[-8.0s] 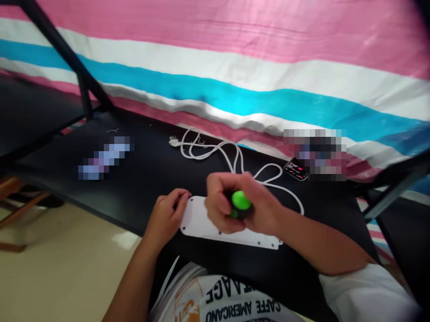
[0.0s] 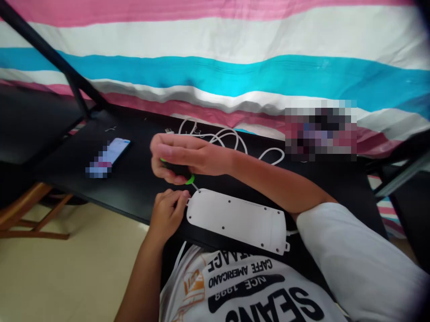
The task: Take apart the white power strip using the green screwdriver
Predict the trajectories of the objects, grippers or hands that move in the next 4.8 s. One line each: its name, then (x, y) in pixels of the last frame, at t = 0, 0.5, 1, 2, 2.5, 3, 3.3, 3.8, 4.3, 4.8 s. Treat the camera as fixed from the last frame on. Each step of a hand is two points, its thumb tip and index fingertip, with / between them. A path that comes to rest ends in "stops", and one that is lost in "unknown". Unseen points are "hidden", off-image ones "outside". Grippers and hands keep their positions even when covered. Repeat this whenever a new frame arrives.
green and black screwdriver: (181, 174) (177, 179) (173, 179) (182, 167) (181, 167) (179, 162) (181, 161) (180, 166) (177, 165) (177, 163)
left hand: (189, 193)/(191, 202) (193, 192)/(187, 208) (193, 191)/(186, 207) (192, 183)/(187, 196) stops
right hand: (158, 148)/(166, 164) (152, 153)/(163, 176) (150, 146)/(161, 178) (154, 134)/(159, 158) (155, 142)/(165, 150) (162, 137)/(155, 154) (159, 142)/(159, 148) (158, 142)/(152, 152) (162, 144)/(143, 159) (158, 130)/(157, 156)

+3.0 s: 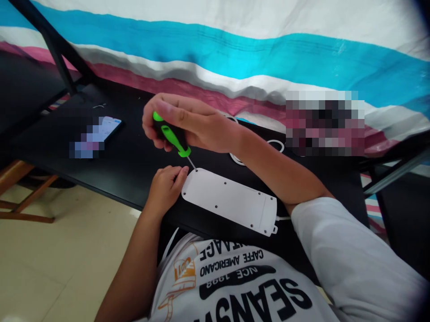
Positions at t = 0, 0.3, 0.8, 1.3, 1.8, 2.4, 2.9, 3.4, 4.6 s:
green and black screwdriver: (175, 140) (178, 140) (177, 146) (173, 145) (174, 141) (175, 146) (175, 146) (177, 142) (184, 135)
right hand: (157, 109)/(148, 128) (154, 113)/(153, 122) (152, 114)/(145, 126) (156, 117)/(133, 133) (153, 98)/(151, 130) (150, 121)/(149, 121) (149, 116)/(154, 130) (154, 95)/(156, 136) (158, 76)/(170, 128)

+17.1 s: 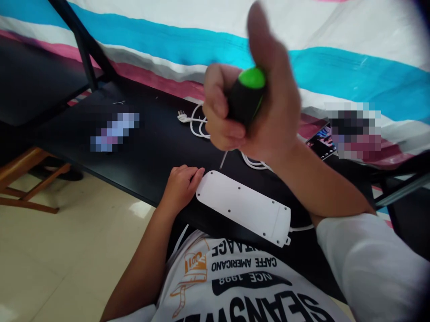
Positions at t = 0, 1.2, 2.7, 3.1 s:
green and black screwdriver: (242, 109) (304, 174) (261, 176) (261, 176)
left hand: (203, 171)/(197, 185) (239, 221)/(263, 194) (238, 217)/(263, 196) (235, 217)/(259, 194)
right hand: (254, 75)/(245, 129) (336, 154)/(314, 164) (265, 184)/(266, 176) (265, 184)/(266, 176)

